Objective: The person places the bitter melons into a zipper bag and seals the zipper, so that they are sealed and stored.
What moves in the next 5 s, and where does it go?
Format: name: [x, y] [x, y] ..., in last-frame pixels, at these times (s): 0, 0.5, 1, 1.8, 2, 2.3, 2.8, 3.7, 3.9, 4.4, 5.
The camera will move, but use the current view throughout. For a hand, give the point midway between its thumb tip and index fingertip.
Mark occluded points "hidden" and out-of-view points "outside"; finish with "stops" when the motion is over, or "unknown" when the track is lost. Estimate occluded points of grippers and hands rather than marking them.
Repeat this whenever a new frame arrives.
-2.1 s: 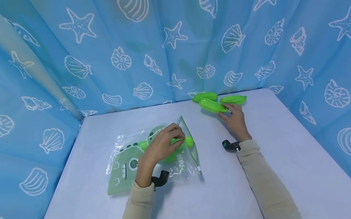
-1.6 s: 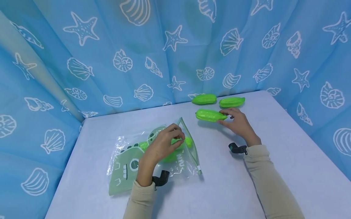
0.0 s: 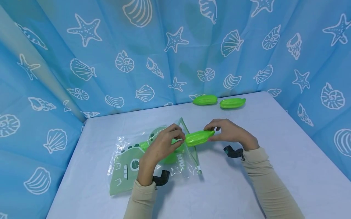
green bitter melon: [198, 138] [195, 140] [191, 141] [187, 143] [185, 142] [184, 143] [180, 145] hidden hidden hidden hidden
right hand: [208, 135] [203, 136] [198, 139] [193, 141] [191, 141] [189, 142] [187, 145] [203, 125] [208, 121] [227, 106] [238, 103]

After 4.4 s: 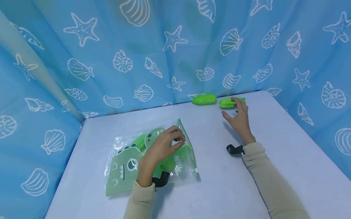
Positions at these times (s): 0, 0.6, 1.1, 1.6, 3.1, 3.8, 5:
green bitter melon: [232, 103] [232, 103] [231, 103] [230, 102] [229, 107] [217, 111] [207, 122]
right hand: [226, 106] [237, 102] [237, 102] [239, 100] [238, 111] [228, 113] [218, 119]

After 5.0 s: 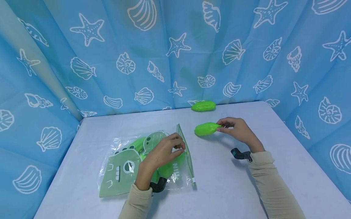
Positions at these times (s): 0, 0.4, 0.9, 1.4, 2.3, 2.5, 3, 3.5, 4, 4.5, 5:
green bitter melon: [207, 129] [204, 132] [204, 133] [202, 135] [191, 144] [188, 146] [184, 147] [180, 148] stops
right hand: [218, 126] [212, 132] [212, 132] [212, 133] [198, 142] [195, 143] [190, 145] [186, 143] [198, 130] [203, 124] [210, 117]

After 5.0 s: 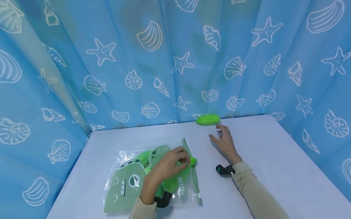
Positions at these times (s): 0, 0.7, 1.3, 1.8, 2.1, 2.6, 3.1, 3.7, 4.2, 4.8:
green bitter melon: [208, 120] [208, 120] [208, 119] [210, 126] [209, 130] [205, 141] [207, 152] [208, 157] [210, 157] [203, 159]
right hand: [214, 129] [217, 120] [217, 120] [218, 127] [218, 132] [215, 143] [216, 152] [219, 156] [221, 156] [212, 158]

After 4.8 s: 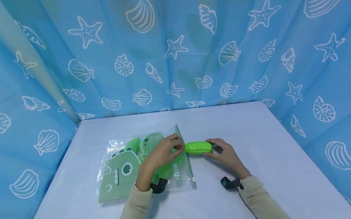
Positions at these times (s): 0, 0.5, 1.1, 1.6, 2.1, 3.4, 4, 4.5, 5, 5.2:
clear zipper bag with green dinosaur print: [146, 166] [149, 166] [148, 166] [148, 166] [162, 164] [173, 157] [188, 134] [190, 133] [188, 137] [188, 137]
green bitter melon: [198, 148] [188, 151] [179, 153] hidden hidden hidden hidden hidden hidden hidden
left hand: [186, 150] [188, 151] [188, 150] [188, 150] [192, 148] [155, 128] [148, 129] [149, 121] [146, 119] [147, 119]
right hand: [206, 146] [196, 149] [187, 150] [188, 147] [200, 128] [203, 124] [233, 100] [239, 102] [243, 100] [202, 109]

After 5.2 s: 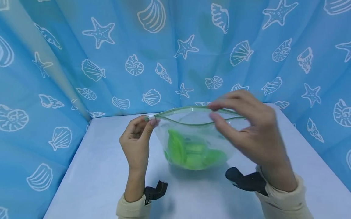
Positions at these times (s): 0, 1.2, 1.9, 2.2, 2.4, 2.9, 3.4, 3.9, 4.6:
clear zipper bag with green dinosaur print: [197, 139] [200, 143] [199, 144] stops
right hand: [213, 111] [170, 122] [179, 121] [182, 121] [185, 120] [191, 121] [196, 122] [201, 123] [205, 123]

